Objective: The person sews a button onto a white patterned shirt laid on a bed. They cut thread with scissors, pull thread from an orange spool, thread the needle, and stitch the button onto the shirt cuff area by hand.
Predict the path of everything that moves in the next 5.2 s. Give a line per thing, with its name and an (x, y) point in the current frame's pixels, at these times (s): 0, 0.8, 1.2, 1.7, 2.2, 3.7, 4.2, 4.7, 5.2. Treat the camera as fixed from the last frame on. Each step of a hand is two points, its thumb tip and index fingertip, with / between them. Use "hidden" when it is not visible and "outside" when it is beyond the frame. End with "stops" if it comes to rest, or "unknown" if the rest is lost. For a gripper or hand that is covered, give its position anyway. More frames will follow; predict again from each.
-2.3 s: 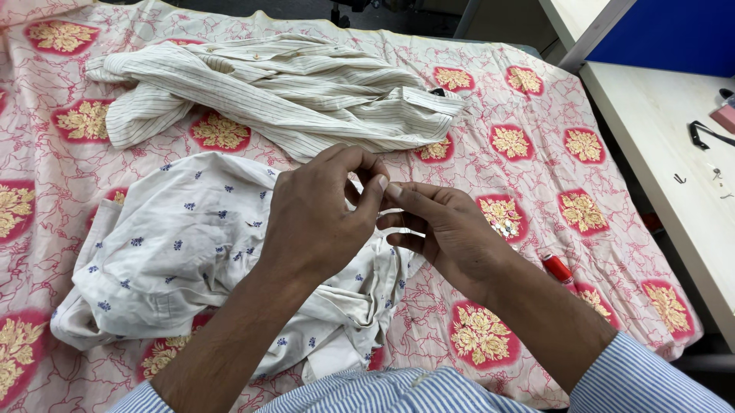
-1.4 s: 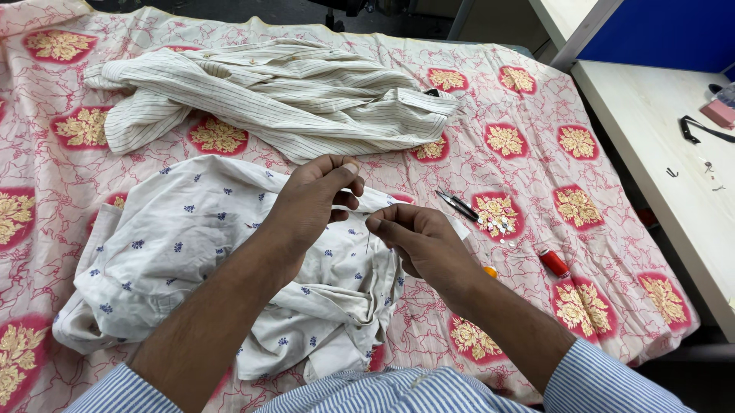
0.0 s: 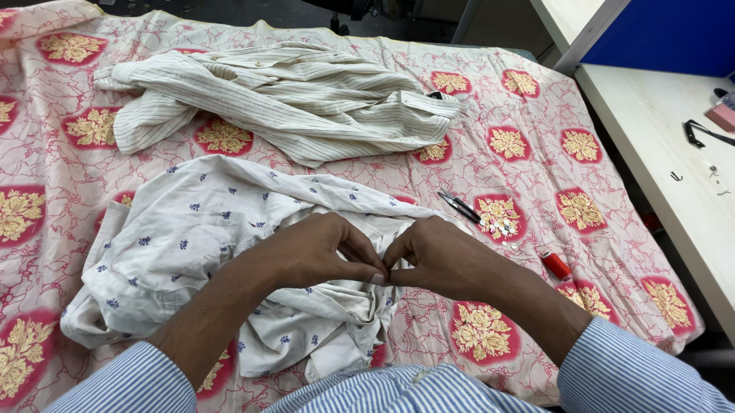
sewing needle with thin thread: (387, 276) (382, 259) (394, 264) (386, 269) (380, 264) (378, 263) (373, 257) (375, 256) (385, 236)
left hand: (378, 284)/(377, 273) (373, 259)/(368, 251) (385, 269)/(384, 256) (378, 275)/(381, 254) (372, 275)/(368, 267) (372, 264)/(370, 265) (370, 258)/(369, 261) (371, 262)/(371, 260) (371, 248)/(374, 257)
right hand: (389, 283)/(386, 271) (392, 265)/(393, 267) (389, 266)/(379, 272) (391, 268)/(386, 278) (391, 261)/(392, 265) (385, 266)/(388, 270) (378, 263)/(375, 256) (384, 261)/(385, 264) (404, 226)/(403, 235)

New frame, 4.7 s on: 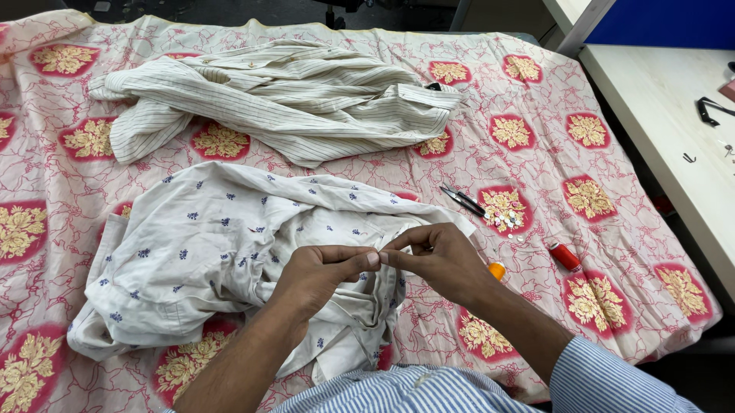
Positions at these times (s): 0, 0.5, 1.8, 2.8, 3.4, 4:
sewing needle with thin thread: (379, 255) (388, 234) (395, 220) (393, 219) (395, 191) (406, 191)
left hand: (375, 261)/(375, 259) (374, 247)/(378, 255) (388, 228)/(382, 225) (384, 227)/(386, 231) (389, 201)/(389, 203) (396, 199)/(397, 194)
right hand: (388, 259)/(389, 261) (406, 223)/(406, 233) (404, 221)/(396, 226) (404, 214)/(402, 223) (412, 190)/(402, 198) (418, 183)/(409, 189)

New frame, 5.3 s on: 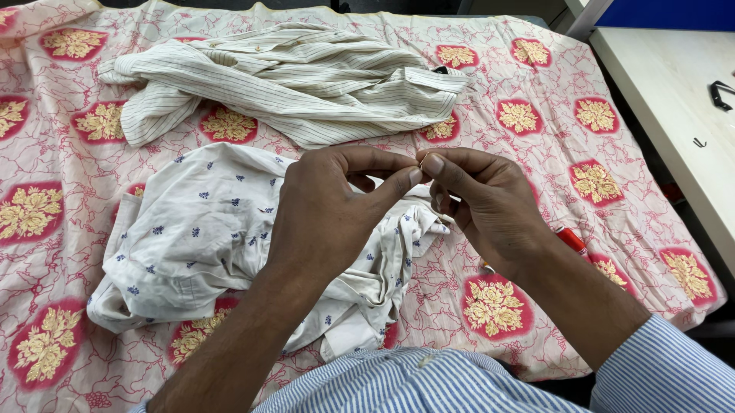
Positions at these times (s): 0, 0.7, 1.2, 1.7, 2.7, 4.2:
sewing needle with thin thread: (420, 170) (423, 171) (411, 196) (405, 204) (386, 198) (389, 221)
left hand: (418, 178)/(406, 167) (420, 180)/(409, 168) (409, 186)/(412, 174) (402, 199)/(394, 192) (377, 178)/(382, 185) (377, 222)/(379, 222)
right hand: (437, 163)/(422, 162) (441, 165)/(425, 164) (430, 184)/(418, 192) (413, 201)/(407, 213) (402, 208)/(392, 215) (398, 225)/(398, 230)

